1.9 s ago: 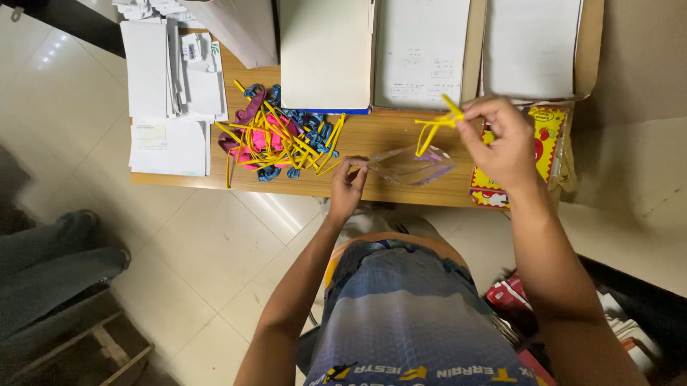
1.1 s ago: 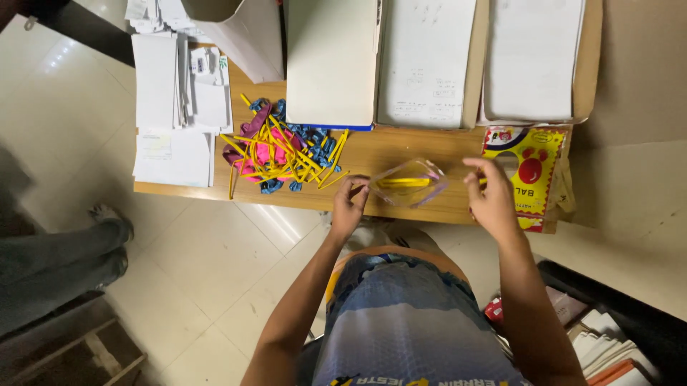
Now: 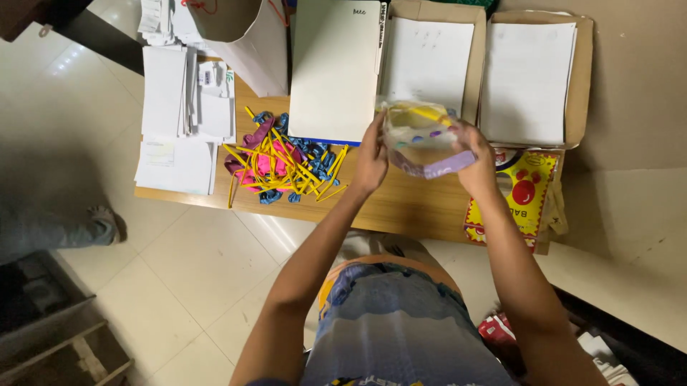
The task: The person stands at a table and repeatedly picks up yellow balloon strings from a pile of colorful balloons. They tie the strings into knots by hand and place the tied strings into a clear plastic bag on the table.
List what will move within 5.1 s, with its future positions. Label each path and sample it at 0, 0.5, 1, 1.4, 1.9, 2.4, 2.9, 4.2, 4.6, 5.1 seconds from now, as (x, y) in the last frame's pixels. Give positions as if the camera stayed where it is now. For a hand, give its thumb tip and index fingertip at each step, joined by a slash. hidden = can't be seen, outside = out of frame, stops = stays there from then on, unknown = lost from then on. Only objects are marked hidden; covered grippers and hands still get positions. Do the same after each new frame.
clear plastic bag: (426, 139) (377, 122) stops
bunch of yellow balloon strings: (428, 114) (380, 102) stops
bunch of yellow balloon strings: hidden hidden (325, 156) (325, 157) (241, 171) (236, 179) (225, 179) (192, 191) (254, 215) (327, 217)
left hand: (384, 146)/(382, 111) (321, 245)/(313, 224) (270, 219)/(270, 204) (202, 227)/(208, 218) (231, 179)/(227, 164) (230, 178)/(227, 173) (212, 180)/(211, 170) (155, 183)/(154, 173) (244, 222)/(255, 211) (309, 207)/(311, 219)
right hand: (455, 143)/(459, 123) (406, 233)/(399, 231) (326, 157)/(333, 155) (322, 154)/(328, 157) (247, 169)/(249, 166) (232, 184)/(234, 176) (232, 183)/(236, 179) (216, 200)/(226, 206) (255, 220)/(266, 221) (316, 221)/(328, 182)

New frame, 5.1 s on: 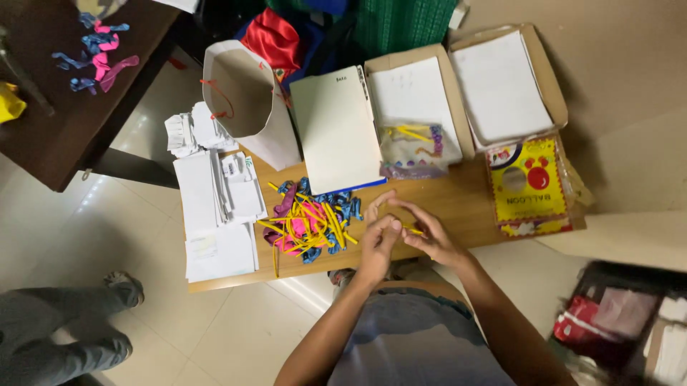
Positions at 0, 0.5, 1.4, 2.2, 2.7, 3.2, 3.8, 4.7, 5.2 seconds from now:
bunch of yellow balloon strings: (412, 229) (413, 205) (413, 204) (402, 194) (411, 222) (435, 226) (402, 221) (429, 129) (429, 129)
left hand: (399, 221)/(401, 235) (402, 204)/(410, 213) (383, 204)/(383, 192) (366, 196)/(369, 193) (399, 215)/(404, 213) (423, 217)/(427, 222) (406, 214)/(406, 205) (397, 251)/(398, 245) (392, 249)/(393, 244)
right hand: (403, 236)/(398, 200) (406, 216)/(412, 217) (442, 205)/(446, 209) (432, 189)/(424, 190) (426, 211)/(420, 209) (433, 210)/(430, 212) (416, 219)/(409, 218) (424, 214)/(420, 195) (407, 232)/(398, 234)

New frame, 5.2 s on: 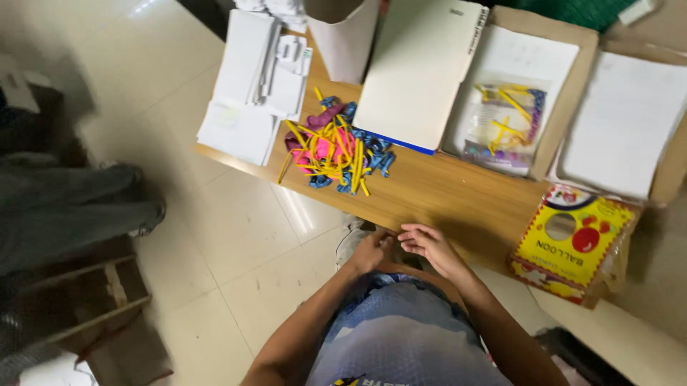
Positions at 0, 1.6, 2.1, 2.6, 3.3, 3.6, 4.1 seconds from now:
bunch of yellow balloon strings: hidden hidden (285, 171) (288, 168) (281, 155) (279, 155) (281, 165)
left hand: (390, 238)/(393, 233) (284, 184)/(278, 164) (284, 178)/(281, 173) (283, 173)/(285, 173) (268, 152)/(268, 148) (261, 155)/(263, 148) (261, 167)/(263, 164)

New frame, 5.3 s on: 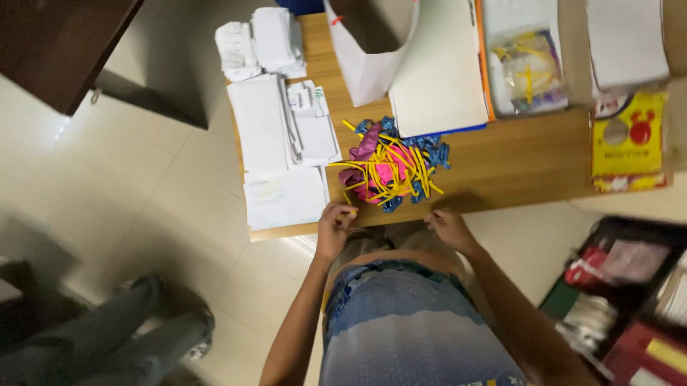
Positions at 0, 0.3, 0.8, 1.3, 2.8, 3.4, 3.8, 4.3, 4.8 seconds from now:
bunch of yellow balloon strings: (349, 199) (343, 199) (362, 195) (363, 190) (399, 165) (387, 163) (463, 170) (553, 178) (566, 169)
left hand: (350, 213)/(351, 209) (343, 218)/(342, 214) (362, 206)/(360, 203) (359, 206)/(358, 203) (390, 155)/(388, 152) (396, 151)/(394, 139) (485, 182)/(487, 176) (653, 154)/(640, 162) (647, 156)/(649, 161)
right hand: (426, 213)/(425, 214) (438, 216)/(438, 217) (433, 179)/(439, 171) (427, 156)/(431, 153) (406, 159)/(404, 151) (406, 153)/(406, 138) (520, 163)/(526, 160) (604, 182)/(599, 176) (616, 174)/(611, 181)

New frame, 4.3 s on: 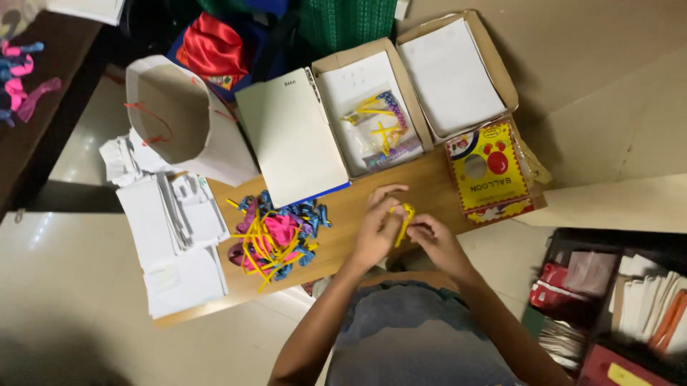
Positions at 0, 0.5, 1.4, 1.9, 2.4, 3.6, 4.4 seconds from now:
clear plastic bag: (380, 130) (380, 130) (380, 130) (403, 134) (407, 149) (392, 127) (392, 127)
bunch of yellow balloon strings: (405, 222) (425, 209) (449, 218) (445, 167) (410, 144) (375, 117) (375, 117)
left hand: (398, 211)/(398, 217) (425, 204)/(427, 208) (394, 163)/(394, 153) (383, 141)/(391, 120) (390, 152)/(400, 135) (392, 186)/(397, 171) (304, 282)/(301, 275)
right hand: (416, 227)/(414, 221) (434, 215)/(435, 222) (472, 217)/(475, 225) (477, 164)/(476, 165) (444, 132)/(445, 136) (440, 213)/(433, 200) (364, 284)/(363, 290)

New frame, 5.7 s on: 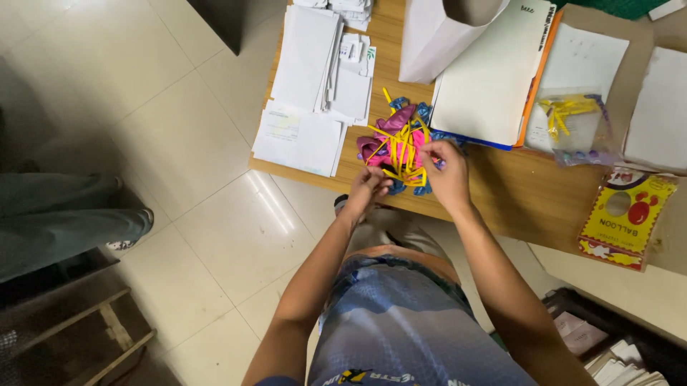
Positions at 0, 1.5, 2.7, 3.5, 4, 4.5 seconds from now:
bunch of yellow balloon strings: (406, 172) (426, 148) (441, 157) (368, 175) (358, 190) (326, 204)
left hand: (381, 175)/(381, 173) (382, 117)/(385, 118) (453, 151)/(448, 153) (279, 114)/(285, 139) (308, 136)/(309, 165) (355, 172)/(349, 192)
right hand: (421, 154)/(424, 148) (436, 161)/(431, 175) (483, 142)/(479, 126) (430, 198)/(432, 215) (401, 187)/(399, 199) (407, 147)/(414, 147)

